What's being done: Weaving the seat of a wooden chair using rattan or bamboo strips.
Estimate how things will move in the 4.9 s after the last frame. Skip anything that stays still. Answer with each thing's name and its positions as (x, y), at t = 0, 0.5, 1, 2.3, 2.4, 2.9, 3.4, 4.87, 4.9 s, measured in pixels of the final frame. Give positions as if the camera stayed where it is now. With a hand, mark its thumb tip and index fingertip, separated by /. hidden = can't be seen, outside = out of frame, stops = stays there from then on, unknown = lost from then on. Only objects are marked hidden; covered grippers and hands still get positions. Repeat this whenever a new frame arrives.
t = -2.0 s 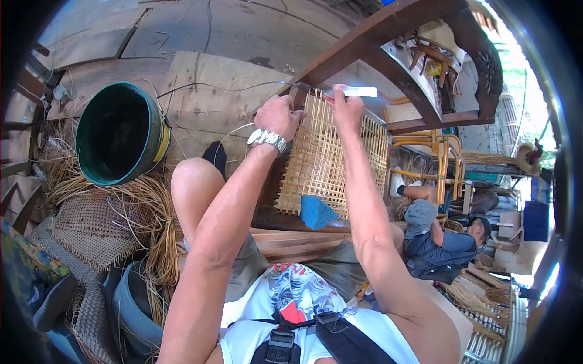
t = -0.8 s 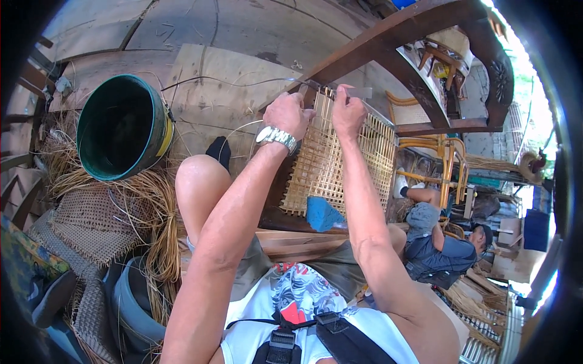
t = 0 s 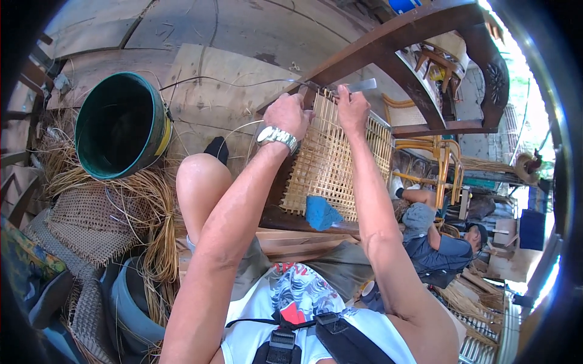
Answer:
short flat metal blade: (358, 86) (347, 92) (360, 96) (359, 89) (373, 94) (347, 106) (312, 122) (308, 88) (309, 87)
thin rattan strip: (246, 125) (245, 124) (248, 124) (247, 123) (247, 124) (298, 125) (307, 115) (320, 107) (319, 107)
left hand: (315, 113)/(298, 110) (313, 113)/(297, 110) (315, 114)/(299, 111) (313, 113)/(296, 109) (313, 113)/(296, 109) (285, 101)/(271, 99) (314, 97)/(303, 94) (316, 98)/(300, 103) (316, 98)/(302, 103)
right hand: (342, 87)/(343, 89) (336, 91)/(337, 92) (345, 89)/(341, 95) (343, 86)/(343, 90) (355, 90)/(351, 92) (363, 162)/(362, 158) (305, 125)/(313, 113) (327, 117)/(324, 112) (327, 118)/(323, 113)

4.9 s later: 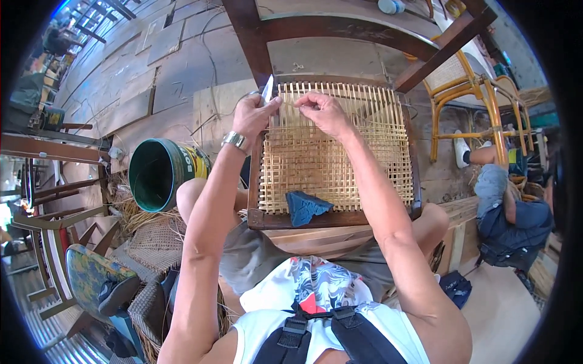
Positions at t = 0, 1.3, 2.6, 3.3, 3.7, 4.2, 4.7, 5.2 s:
short flat metal blade: (267, 92) (274, 118) (276, 118) (276, 100) (285, 111) (282, 112) (196, 118) (246, 115)
thin rattan strip: (288, 104) (278, 99) (281, 95) (291, 95) (307, 111) (289, 110) (244, 113) (254, 131)
left hand: (277, 98)/(270, 108) (268, 116)/(255, 125) (274, 116)/(262, 121) (283, 110)/(270, 114) (281, 117)/(273, 112) (280, 115)/(272, 112) (190, 121)/(186, 126) (239, 116)/(232, 119)
right hand: (302, 109)/(297, 106) (283, 102)/(296, 103) (288, 98)/(303, 101) (297, 93)/(306, 97) (319, 109)/(323, 112) (295, 113)/(303, 113) (299, 112)/(298, 103) (270, 103)/(275, 103)

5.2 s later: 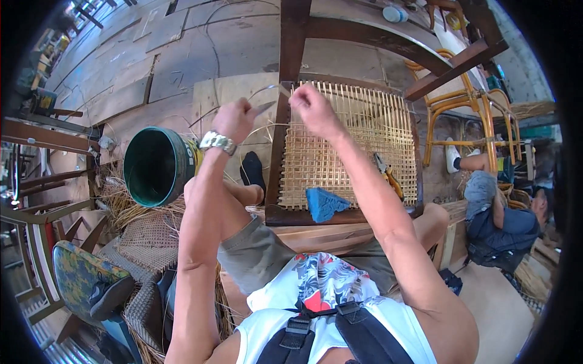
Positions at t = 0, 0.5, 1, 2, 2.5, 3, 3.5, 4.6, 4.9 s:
short flat metal blade: (262, 108) (272, 111) (281, 114) (217, 114) (265, 101) (273, 105) (279, 109) (250, 104) (249, 104)
blue sponge wedge: (324, 204) (324, 204) (324, 204) (324, 204) (324, 204) (324, 204) (325, 178) (270, 100) (409, 109)
thin rattan strip: (269, 126) (289, 124) (284, 125) (264, 125) (276, 120) (272, 126) (286, 125) (275, 119) (280, 118)
left hand: (255, 109)/(246, 112) (277, 115)/(273, 115) (275, 115)/(267, 121) (217, 113)/(201, 120) (268, 109)/(256, 108) (277, 113)/(264, 112) (282, 116)/(266, 117) (259, 118)/(246, 125) (261, 118)/(248, 125)
right hand: (291, 99)/(295, 99) (314, 92)/(313, 92) (308, 100)/(311, 104) (345, 111)/(346, 101) (407, 141)/(409, 135) (385, 178)/(396, 157) (329, 188)/(328, 163) (282, 104)/(279, 99) (410, 109)/(415, 103)

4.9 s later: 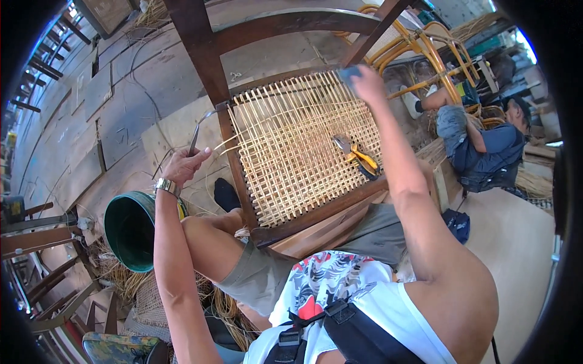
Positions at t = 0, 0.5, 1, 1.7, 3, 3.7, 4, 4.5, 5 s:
short flat metal blade: (194, 140) (193, 161) (294, 172) (256, 187) stops
long shiny metal blade: hidden hidden hidden hidden (474, 142) (352, 85) (344, 95) (319, 58) (294, 63)
blue sponge wedge: (350, 78) (295, 173) stops
thin rattan strip: (228, 141) (233, 140) (233, 140) (233, 140) (233, 140) (238, 135) stops
left hand: (210, 150)/(201, 161) (181, 147)/(201, 137) (297, 162)/(303, 152) (261, 179)/(238, 170) (228, 132)/(213, 131) (223, 138)/(215, 139) (231, 139)/(214, 130) (224, 143)/(216, 131) (225, 141)/(218, 131)
right hand: (350, 78)/(353, 70) (311, 182)/(315, 149) (323, 204)/(312, 188) (418, 236)/(419, 236) (486, 162)/(485, 158) (373, 96)/(367, 91) (367, 94)/(362, 92) (339, 62)/(339, 63) (316, 66)/(313, 64)

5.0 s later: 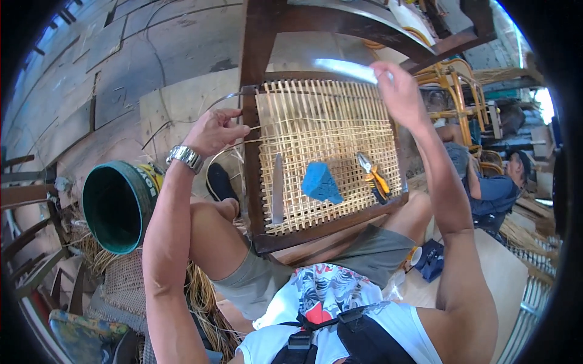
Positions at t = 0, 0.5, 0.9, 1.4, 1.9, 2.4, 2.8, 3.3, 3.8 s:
long shiny metal blade: (348, 69) (335, 68) (355, 50) (340, 119) (338, 121) (322, 116) (296, 113) (300, 111) (371, 110)
thin rattan strip: (260, 126) (253, 129) (255, 132) (252, 132) (249, 133) (244, 134) (247, 131) stops
left hand: (247, 129)/(238, 114) (241, 133)/(236, 118) (243, 136)/(237, 117) (241, 136)/(234, 118) (237, 138)/(229, 142) (233, 138)/(226, 142) (234, 136)/(224, 139) (240, 135)/(230, 137) (239, 133)/(227, 115)
right hand: (371, 80)/(366, 77) (358, 80)/(351, 79) (390, 54)/(382, 52) (371, 108)/(365, 102) (367, 117)/(360, 118) (349, 113)/(344, 115) (307, 120)/(314, 122) (316, 118)/(315, 113) (389, 108)/(386, 102)

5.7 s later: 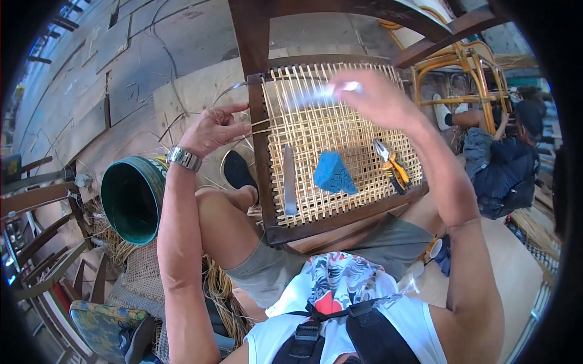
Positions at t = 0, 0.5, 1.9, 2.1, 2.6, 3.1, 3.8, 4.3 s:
long shiny metal blade: (321, 95) (342, 46) (380, 90) (385, 97) (409, 77) (416, 99) (415, 87) (394, 84)
right hand: (349, 77)/(343, 76) (361, 57)/(355, 51) (398, 92)/(393, 86) (407, 95)/(401, 90) (422, 90)/(419, 85) (432, 99)/(428, 96) (431, 97)/(426, 93) (411, 95)/(405, 92)

